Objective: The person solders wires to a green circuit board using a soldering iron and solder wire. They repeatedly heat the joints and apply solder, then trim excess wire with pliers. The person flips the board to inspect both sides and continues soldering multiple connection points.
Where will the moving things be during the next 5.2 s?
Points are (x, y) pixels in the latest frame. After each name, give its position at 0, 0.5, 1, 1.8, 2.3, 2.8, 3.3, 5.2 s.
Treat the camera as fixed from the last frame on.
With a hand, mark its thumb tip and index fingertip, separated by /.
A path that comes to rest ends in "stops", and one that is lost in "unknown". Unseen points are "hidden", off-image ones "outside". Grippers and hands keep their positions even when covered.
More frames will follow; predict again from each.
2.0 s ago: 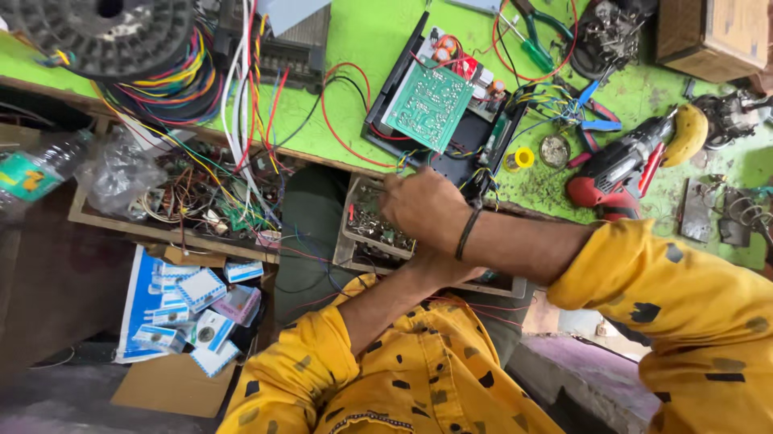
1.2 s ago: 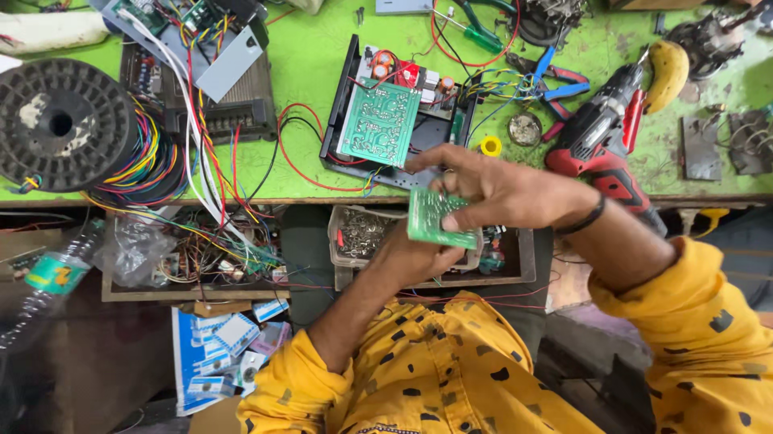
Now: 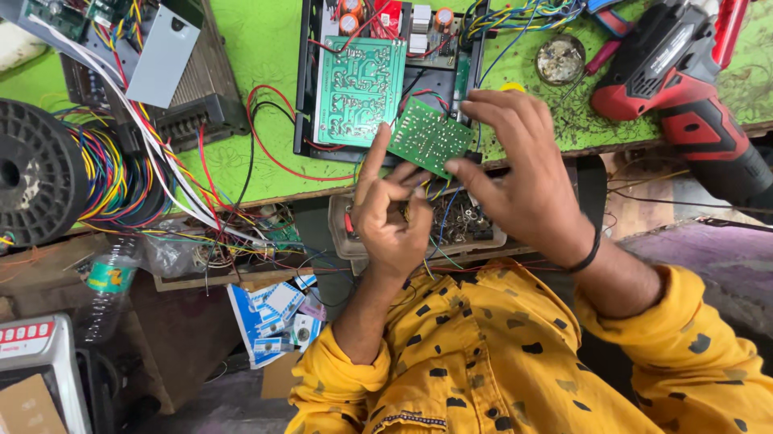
left hand: (416, 186)/(407, 197) (410, 175)/(404, 176) (412, 166)/(400, 161) (411, 169)/(401, 170) (398, 185)/(399, 173) (406, 178)/(398, 184) (403, 177)/(399, 178) (412, 175)/(401, 177)
right hand: (448, 167)/(462, 115) (445, 186)/(448, 154) (441, 176)/(442, 157) (449, 184)/(427, 155) (442, 177)/(444, 134) (442, 178)/(443, 138) (449, 185)/(436, 147) outside

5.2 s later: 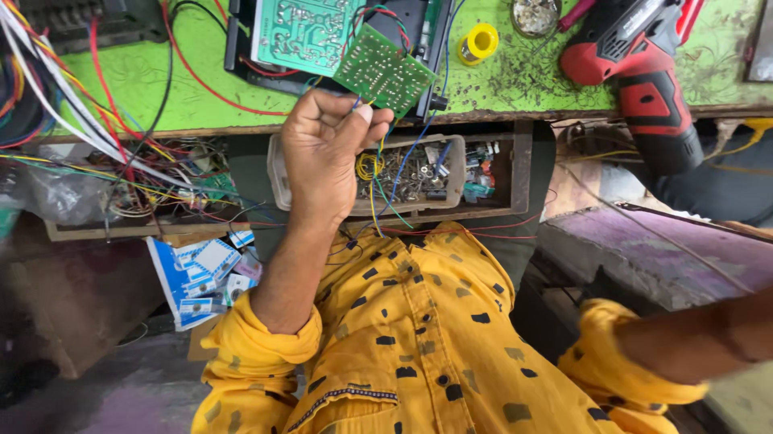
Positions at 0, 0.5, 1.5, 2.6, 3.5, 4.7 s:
blue-handled soldering iron: hidden (557, 81) (528, 67) (641, 170) (636, 166) (574, 175)
yellow solder wire spool: (478, 43) (478, 43) (469, 73) stops
right hand: (746, 253)/(738, 257) (510, 71)/(516, 35) (476, 86)/(469, 55) (709, 180)/(696, 171) (702, 179)/(686, 170) (617, 210)/(652, 167)

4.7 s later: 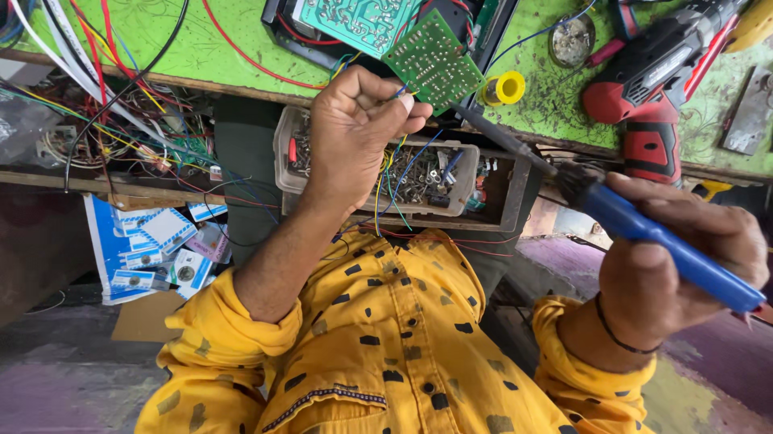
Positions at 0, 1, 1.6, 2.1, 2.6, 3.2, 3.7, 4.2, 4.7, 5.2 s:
blue-handled soldering iron: (610, 211) (556, 187) (600, 208) (607, 206) (584, 202) (547, 179) (541, 178) (552, 184) (610, 211) (590, 216)
left hand: (406, 98)/(395, 97) (404, 94)/(394, 93) (404, 94)/(394, 93) (404, 93)/(395, 93) (393, 95)/(388, 92) (392, 89)/(387, 90) (390, 88)/(385, 89) (391, 87)/(384, 87) (394, 107)/(389, 99) (397, 93)/(386, 95)
right hand: (658, 252)/(683, 215) (574, 218)/(600, 196) (634, 262)/(678, 225) (654, 259)/(679, 223) (619, 248)/(646, 216) (574, 216)/(597, 188) (564, 212)/(587, 188) (590, 233)/(618, 199) (639, 263)/(664, 233) (624, 264)/(644, 237)

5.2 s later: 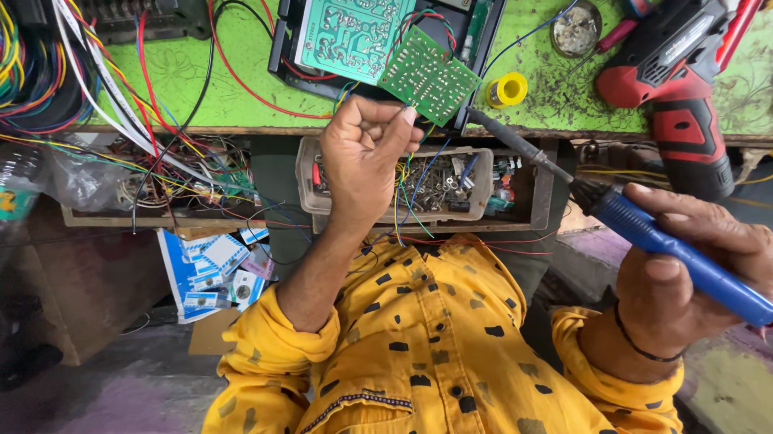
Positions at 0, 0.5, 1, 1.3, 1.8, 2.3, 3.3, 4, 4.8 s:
blue-handled soldering iron: (622, 215) (619, 221) (682, 224) (671, 211) (663, 201) (660, 196) (687, 199) (573, 184) (570, 185)
right hand: (662, 265)/(691, 231) (686, 277)/(692, 239) (731, 272)/(740, 244) (724, 245)/(725, 222) (716, 234)/(717, 211) (710, 225)/(714, 204) (735, 238)/(754, 207) (586, 223)/(628, 185) (583, 226)/(623, 192)

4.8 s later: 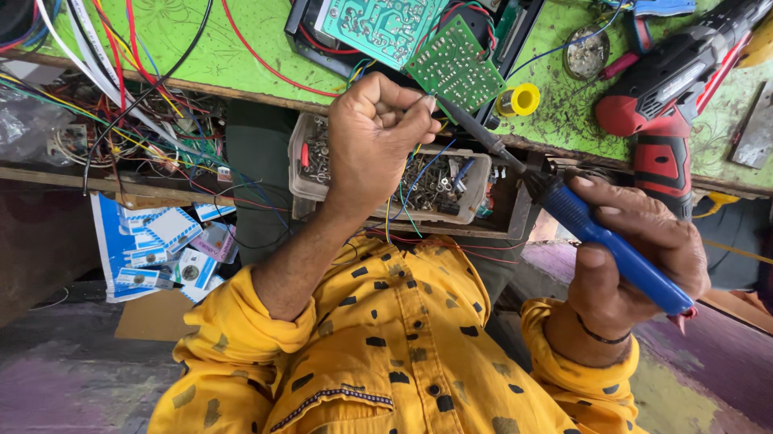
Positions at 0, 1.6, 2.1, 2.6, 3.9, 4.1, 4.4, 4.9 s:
small green circuit board: (454, 68) (450, 39) outside outside (440, 101) (440, 101) (440, 106) (438, 109)
blue-handled soldering iron: (565, 205) hidden hidden hidden outside stops
blue and yellow wire pair: (431, 96) hidden (432, 57) (506, 28) (477, 115) stops
left hand: (429, 101)/(417, 107) (410, 115)/(404, 35) (407, 47)/(414, 6) (464, 59)/(474, 24) (426, 131)/(435, 121) (427, 141)/(437, 121) (423, 154)/(438, 116) (424, 156)/(438, 119)

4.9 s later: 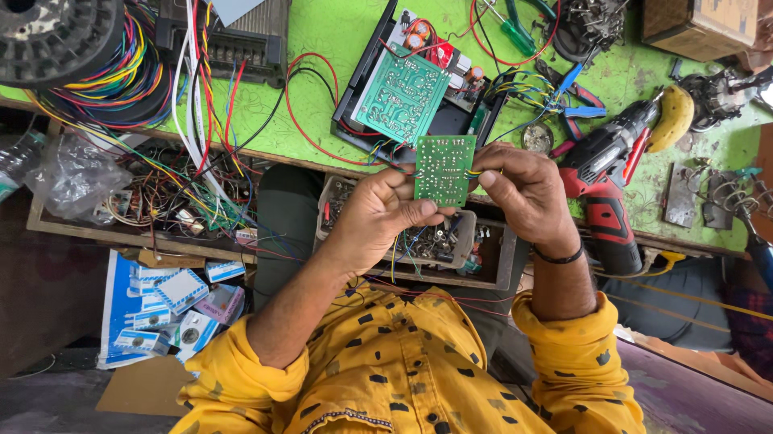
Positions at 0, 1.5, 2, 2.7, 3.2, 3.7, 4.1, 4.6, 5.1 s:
small green circuit board: (443, 170) (437, 183) (390, 206) (414, 217) stops
blue and yellow wire pair: (473, 174) (468, 201) (418, 222) hidden hidden hidden hidden hidden hidden
thin yellow and blue lead wire: hidden hidden hidden hidden hidden (466, 129) (457, 159) (499, 198) (482, 176)
left hand: (434, 204)/(444, 177) (369, 184)/(422, 174) (347, 201)/(376, 190) (406, 158)/(398, 133) (456, 137)/(450, 128) (494, 111)/(502, 115) (483, 171)/(489, 167) (491, 211)/(499, 194) (480, 174)/(478, 168)
right hand: (481, 176)/(475, 175) (400, 294)/(387, 285) (373, 301)/(369, 302) (468, 178)/(477, 164) (477, 177)/(485, 164) (461, 178)/(473, 162) (457, 179)/(469, 162) (500, 205)/(507, 197) (596, 151)/(596, 148)

